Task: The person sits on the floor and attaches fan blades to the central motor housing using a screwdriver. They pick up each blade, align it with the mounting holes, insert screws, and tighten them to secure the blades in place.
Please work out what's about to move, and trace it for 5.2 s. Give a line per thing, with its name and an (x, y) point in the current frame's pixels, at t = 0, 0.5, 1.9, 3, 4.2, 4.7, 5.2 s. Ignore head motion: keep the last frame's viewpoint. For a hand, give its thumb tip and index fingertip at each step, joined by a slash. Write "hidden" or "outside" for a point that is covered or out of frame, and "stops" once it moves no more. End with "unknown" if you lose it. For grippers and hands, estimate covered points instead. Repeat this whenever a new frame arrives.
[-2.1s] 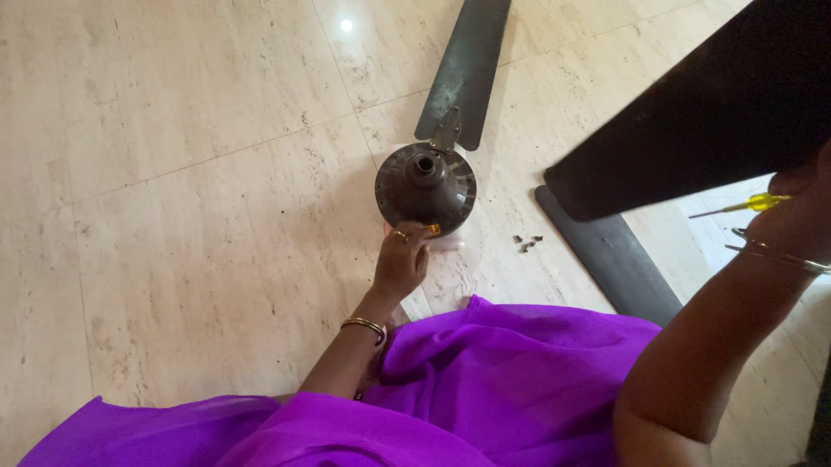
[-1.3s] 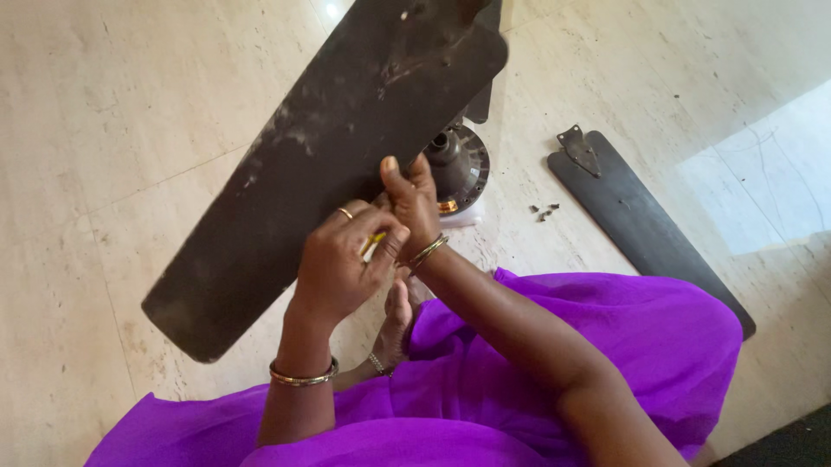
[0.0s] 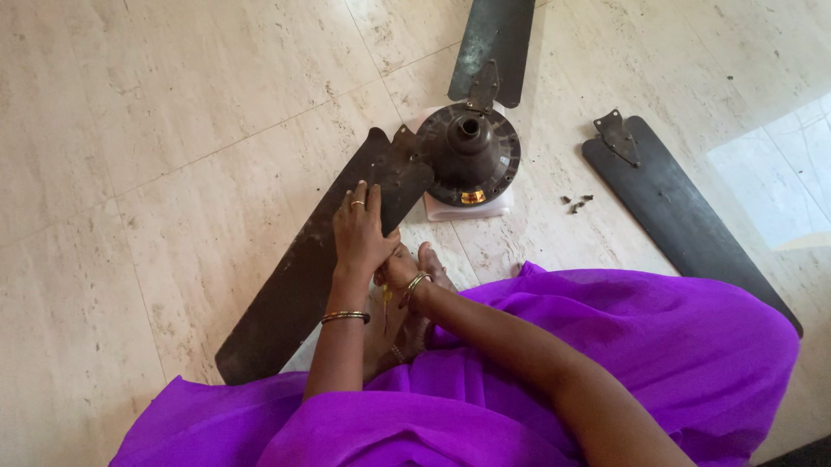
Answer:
worn dark fan blade: (312, 266) (332, 267) (340, 221) (292, 229) (273, 218) stops
yellow screwdriver: (386, 301) hidden (436, 249) (533, 250) (509, 247) stops
left hand: (398, 233)/(375, 184) (385, 227)/(386, 203) (365, 242)/(379, 245) (316, 242)/(307, 238) (304, 228)/(294, 226) stops
right hand: (374, 247)/(374, 257) (379, 257)/(378, 256) (418, 191)/(426, 203) (477, 249)/(485, 244) (466, 257)/(459, 239) stops

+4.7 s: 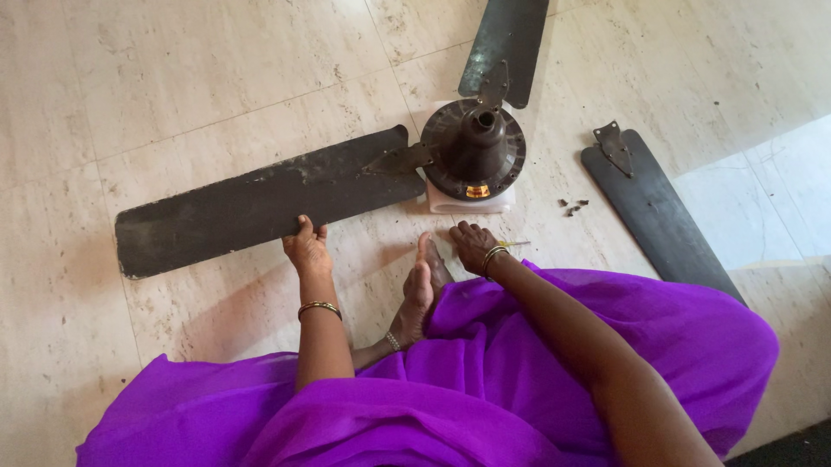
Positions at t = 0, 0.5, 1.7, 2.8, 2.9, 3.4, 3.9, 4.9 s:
left hand: (308, 213)/(297, 213) (304, 214)/(296, 214) (304, 215)/(293, 213) (304, 214)/(293, 211) (302, 213)/(292, 211) (296, 213)/(283, 209) stops
right hand: (461, 251)/(455, 235) (458, 253)/(455, 235) (426, 206)/(425, 172) (424, 209)/(423, 174) (424, 209)/(423, 175) (423, 212)/(423, 181) (422, 213)/(422, 182) (431, 223)/(426, 195)

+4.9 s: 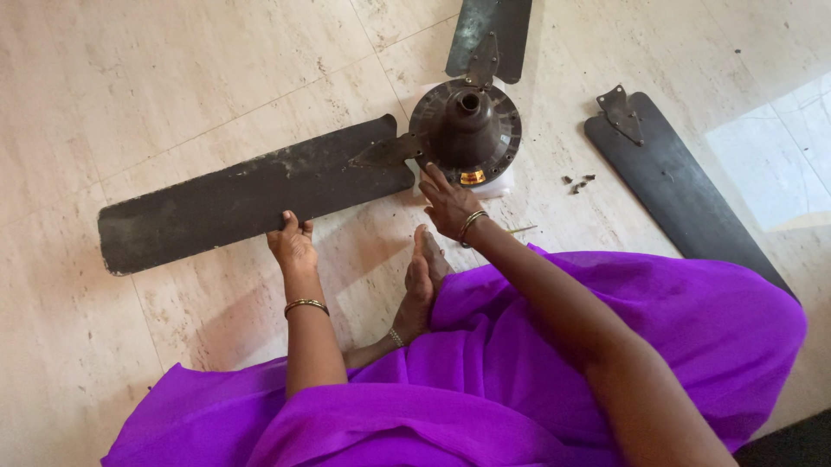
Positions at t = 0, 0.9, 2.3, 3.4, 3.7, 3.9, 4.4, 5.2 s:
small dark screw: (590, 176) (590, 176) hidden hidden hidden hidden (454, 118) (421, 151)
left hand: (291, 207)/(277, 203) (287, 208)/(269, 206) (292, 207)/(276, 203) (294, 205)/(281, 205) (298, 206)/(283, 203) (300, 203)/(284, 200) (299, 205)/(286, 202) (301, 206)/(295, 209)
right hand: (430, 214)/(423, 185) (614, 163)/(619, 159) (596, 177)/(600, 170) (610, 170)/(612, 163) (626, 136)/(624, 134) (650, 90)/(649, 87) (475, 117)/(469, 111) (434, 146)/(425, 145)

